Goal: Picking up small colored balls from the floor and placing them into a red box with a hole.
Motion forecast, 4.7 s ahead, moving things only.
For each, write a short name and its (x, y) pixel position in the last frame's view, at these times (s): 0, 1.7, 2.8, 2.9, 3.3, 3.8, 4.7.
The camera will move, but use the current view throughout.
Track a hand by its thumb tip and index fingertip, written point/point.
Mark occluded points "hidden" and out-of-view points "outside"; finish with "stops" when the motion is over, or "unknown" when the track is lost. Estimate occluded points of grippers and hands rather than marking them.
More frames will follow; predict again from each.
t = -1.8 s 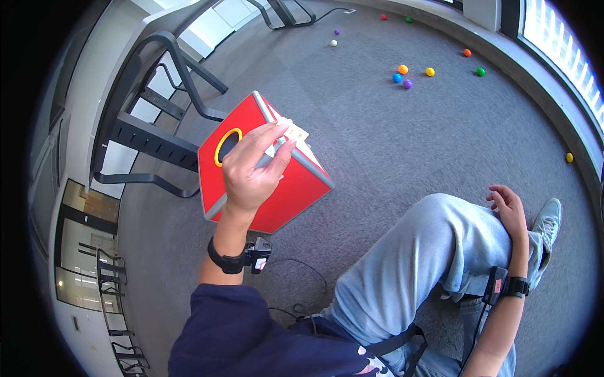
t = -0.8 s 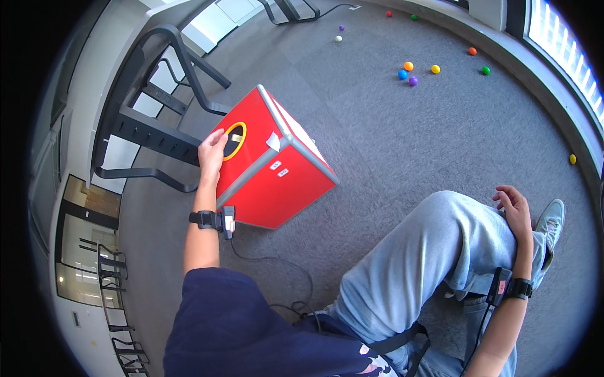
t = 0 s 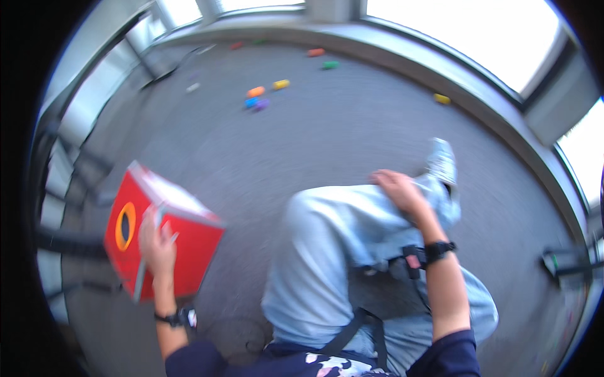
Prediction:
yellow ball: (442, 98) (442, 98) (442, 98) (442, 98) (442, 98) (446, 102) (369, 28)
left hand: (163, 226)/(152, 209) (258, 310)/(254, 299) (265, 309)/(258, 293) (262, 311)/(254, 297) (257, 298)/(252, 289) (236, 129)/(235, 128) (265, 117)/(258, 119)
right hand: (377, 178)/(374, 178) (445, 302)/(462, 296) (453, 305)/(465, 305) (469, 283)/(474, 286) (478, 139)/(482, 135) (455, 124)/(452, 117) (427, 63)/(426, 66)

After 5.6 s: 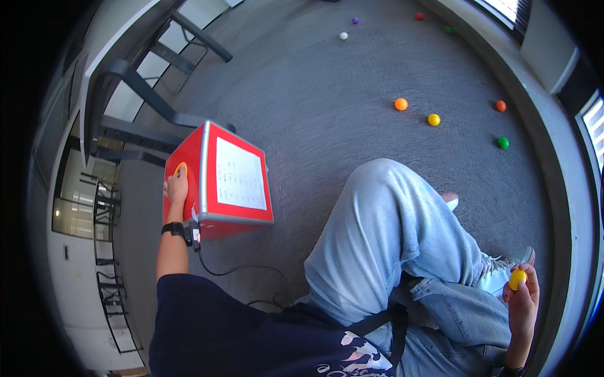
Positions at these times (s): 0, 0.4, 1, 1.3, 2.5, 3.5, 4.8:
yellow ball: (518, 279) (533, 280) (526, 284) (486, 296) hidden hidden hidden
dark orange ball: (500, 106) (500, 106) (500, 106) (500, 106) (500, 106) (500, 106) (505, 142)
left hand: (183, 165)/(183, 175) (206, 140)/(212, 156) (245, 138)/(241, 128) (409, 280)/(435, 252) (245, 106)/(239, 100) (496, 113)/(498, 95) (507, 148)/(504, 133)
right hand: (523, 278)/(518, 268) (528, 281)/(525, 267) (503, 295)/(507, 267) (464, 295)/(469, 263) (483, 283)/(481, 257) (469, 302)/(468, 285) (463, 272)/(463, 268)

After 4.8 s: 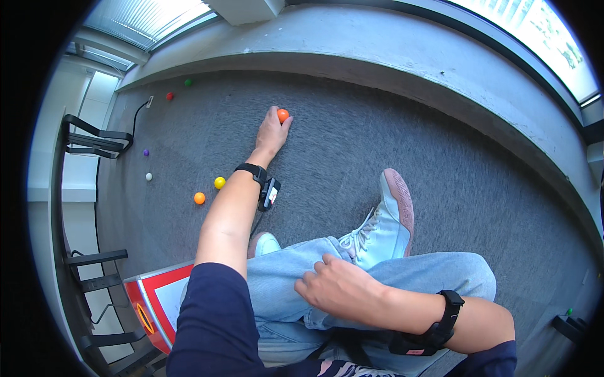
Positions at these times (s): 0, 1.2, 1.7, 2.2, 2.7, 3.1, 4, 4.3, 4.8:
dark orange ball: (282, 116) (79, 266) (124, 321) (142, 312) (145, 311) hidden hidden hidden hidden
green ball: hidden (94, 266) (142, 329) (145, 324) (148, 318) (150, 314) hidden hidden hidden
light orange ball: (199, 198) (199, 198) (199, 198) (199, 198) (199, 198) (199, 198) (199, 198) (205, 195) (236, 189)
left hand: (289, 115)/(276, 109) (80, 253)/(85, 250) (130, 317)/(124, 309) (149, 310)/(142, 304) (151, 312)/(142, 301) (150, 312)/(143, 303) (200, 199)/(199, 194) (212, 197)/(207, 186) (246, 189)/(235, 181)
right hand: (315, 293)/(314, 288) (332, 281)/(327, 268) (341, 272)/(331, 262) (341, 272)/(332, 261) (340, 276)/(332, 264) (341, 275)/(335, 263) (342, 274)/(337, 259) stops

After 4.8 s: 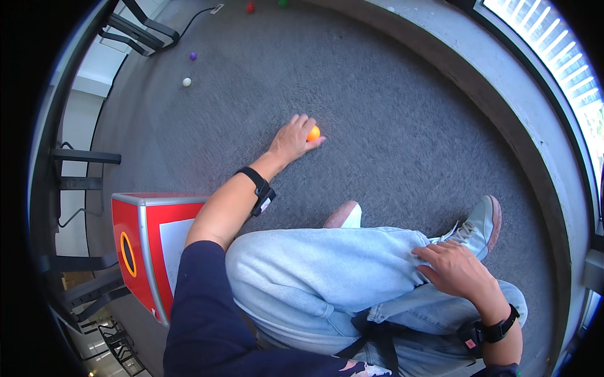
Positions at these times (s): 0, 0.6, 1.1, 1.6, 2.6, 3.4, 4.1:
red box with a hole: (153, 247) (153, 247) (153, 247) (153, 247) (162, 245) (157, 237) (167, 234)
light orange ball: (312, 134) (125, 150) (113, 239) (134, 243) hidden hidden hidden
left hand: (322, 138)/(310, 124) (139, 140)/(136, 138) (112, 230)/(116, 229) (121, 232)/(121, 227) (167, 264)/(145, 254) (168, 282)/(148, 270) (162, 269)/(138, 249)
right hand: (422, 269)/(420, 254) (422, 278)/(417, 262) (422, 285)/(417, 270) (423, 281)/(417, 265) outside/(532, 367) (474, 261)/(479, 251) (491, 242)/(503, 234)

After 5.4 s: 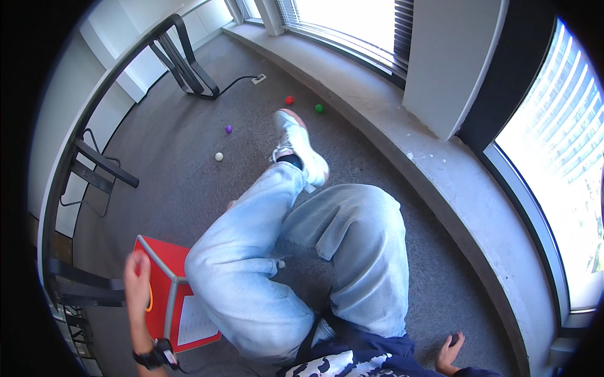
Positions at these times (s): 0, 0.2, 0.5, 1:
left hand: (145, 261)/(139, 253) (159, 136)/(158, 134) (252, 92)/(248, 89) (278, 109)/(286, 98)
right hand: (449, 338)/(459, 330) (448, 298)/(448, 288) (428, 267)/(428, 254) (429, 287)/(432, 276)

